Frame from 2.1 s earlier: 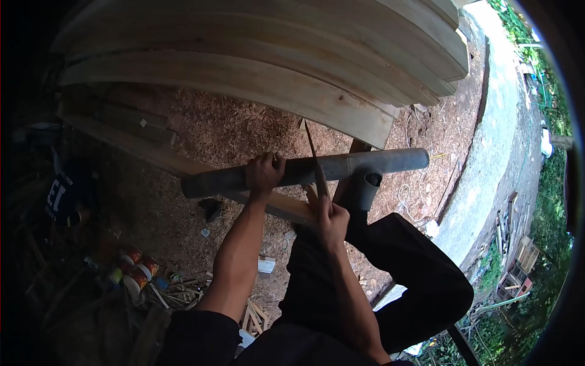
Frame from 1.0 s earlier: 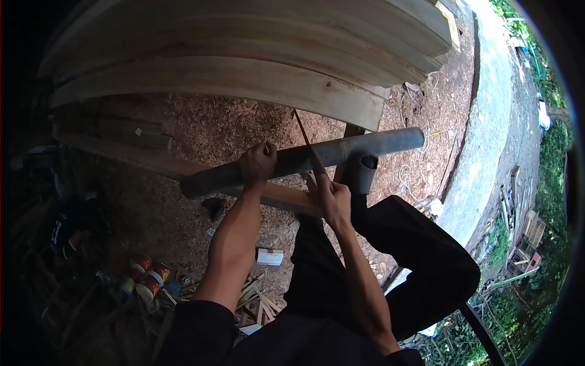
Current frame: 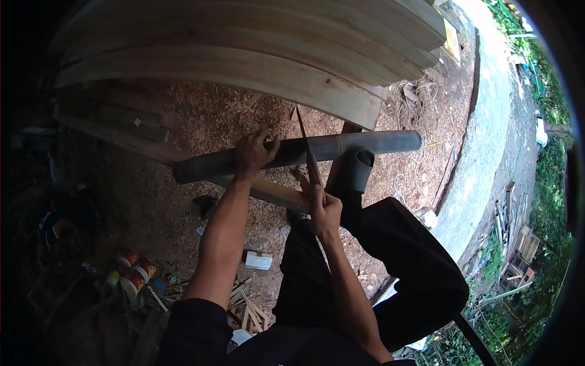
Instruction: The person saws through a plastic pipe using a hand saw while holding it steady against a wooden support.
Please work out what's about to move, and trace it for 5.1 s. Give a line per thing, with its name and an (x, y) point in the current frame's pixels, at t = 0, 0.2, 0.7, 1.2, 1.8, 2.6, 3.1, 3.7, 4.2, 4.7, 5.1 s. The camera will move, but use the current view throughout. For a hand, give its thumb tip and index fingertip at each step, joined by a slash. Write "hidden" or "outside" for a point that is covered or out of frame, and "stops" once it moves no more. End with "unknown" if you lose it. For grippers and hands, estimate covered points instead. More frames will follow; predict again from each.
hand saw with wooden handle: (310, 157) (312, 158) (309, 157) (309, 157) (305, 148) (312, 168) (310, 164) (308, 154) (304, 145) (309, 159) (313, 166)
long grey pipe: (297, 151) (298, 152) (294, 157) (298, 161) stops
left hand: (278, 137)/(267, 134) (279, 165)/(276, 137) (276, 175)/(273, 149) (279, 184)/(272, 159) (280, 188)/(272, 157) (280, 185)/(272, 156) (280, 185)/(271, 156) (280, 179)/(272, 150) (277, 178)/(270, 151) (280, 178)/(273, 152) (282, 181)/(273, 153)
right hand: (317, 183)/(313, 206) (320, 186)/(318, 205) (319, 183)/(319, 209) (324, 179)/(324, 205) (317, 166)/(319, 192) (322, 194)/(325, 217) (320, 191)/(323, 215) (314, 166)/(316, 189) (307, 155)/(312, 174) (318, 181)/(320, 204) (327, 197)/(327, 219)

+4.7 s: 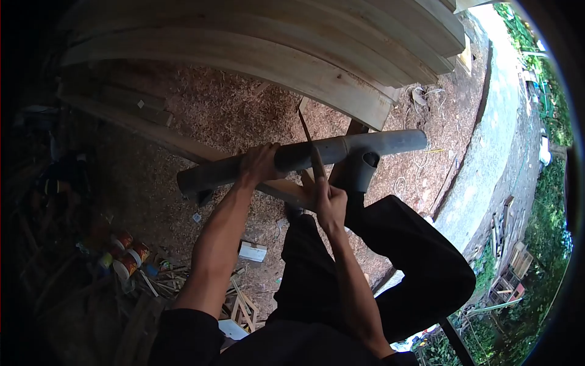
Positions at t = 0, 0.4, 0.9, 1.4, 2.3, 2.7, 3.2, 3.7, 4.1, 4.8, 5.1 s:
hand saw with wooden handle: (314, 154) (317, 161) (319, 161) (323, 177) (333, 179) (324, 197) (323, 198) (320, 187) (312, 156) (314, 184) (320, 181)
left hand: (283, 170)/(277, 144) (284, 173)/(278, 145) (287, 178)/(279, 148) (287, 185)/(282, 153) (286, 172)/(277, 140) (265, 175)/(259, 143) (266, 176)/(258, 144) (265, 174)/(258, 143) (266, 169)/(258, 137) (265, 172)/(257, 140) (266, 175)/(257, 143)
right hand: (323, 177)/(322, 200) (330, 194)/(327, 217) (335, 173)/(331, 198) (340, 202)/(333, 222) (346, 218)/(338, 237) (338, 238)/(331, 261) (338, 249)/(332, 272) (331, 234)/(330, 262) (324, 187)/(320, 215) (322, 232)/(322, 257) (337, 226)/(332, 252)

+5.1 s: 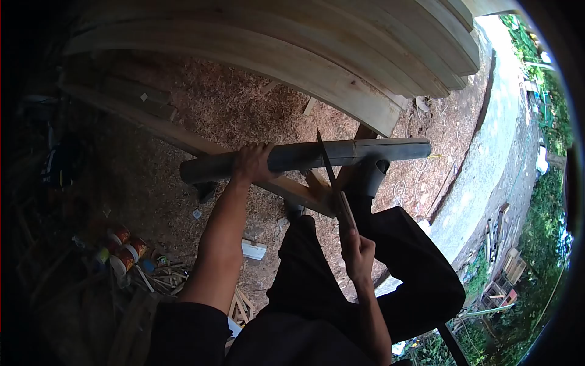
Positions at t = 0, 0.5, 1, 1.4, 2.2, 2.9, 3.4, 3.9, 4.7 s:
hand saw with wooden handle: (335, 186) (332, 186) (333, 190) (325, 152) (324, 138) (330, 176) (328, 165) (332, 179) (321, 135)
right hand: (351, 229)/(344, 254) (349, 238)/(341, 260) (348, 242)/(343, 264) (335, 176)/(332, 199) (334, 156)/(330, 182) (341, 209)/(338, 234) (341, 201)/(336, 225) (343, 219)/(339, 244) (328, 149)/(327, 175)

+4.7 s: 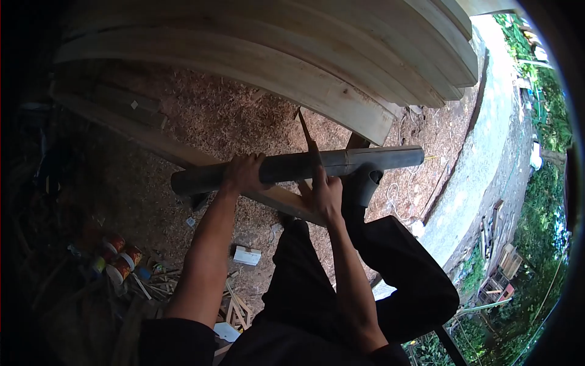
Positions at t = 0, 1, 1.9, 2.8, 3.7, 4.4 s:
hand saw with wooden handle: (313, 149) (318, 161) (324, 200) (322, 170) (321, 185) (322, 168)
left hand: (271, 185)/(263, 153) (270, 187)/(261, 154) (269, 185)/(261, 153) (267, 183)/(264, 152) (282, 180)/(277, 148) (284, 183)/(276, 154)
right hand: (320, 164)/(319, 190) (328, 186)/(327, 210) (335, 245)/(333, 268) (334, 188)/(325, 210) (329, 220)/(322, 239) (329, 198)/(323, 221)

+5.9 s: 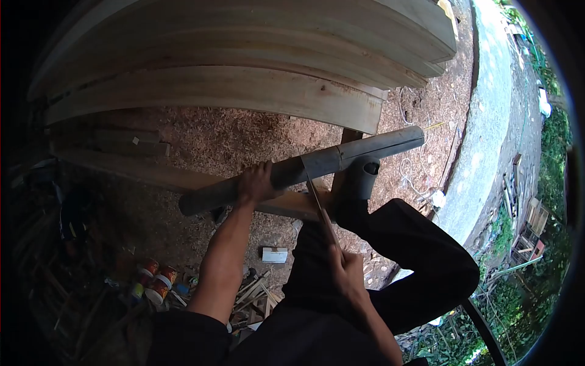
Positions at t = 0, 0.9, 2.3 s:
hand saw with wooden handle: (322, 210) (311, 183) (302, 164)
right hand: (332, 244)/(332, 261) (326, 218)/(326, 237) (308, 178)/(313, 199)

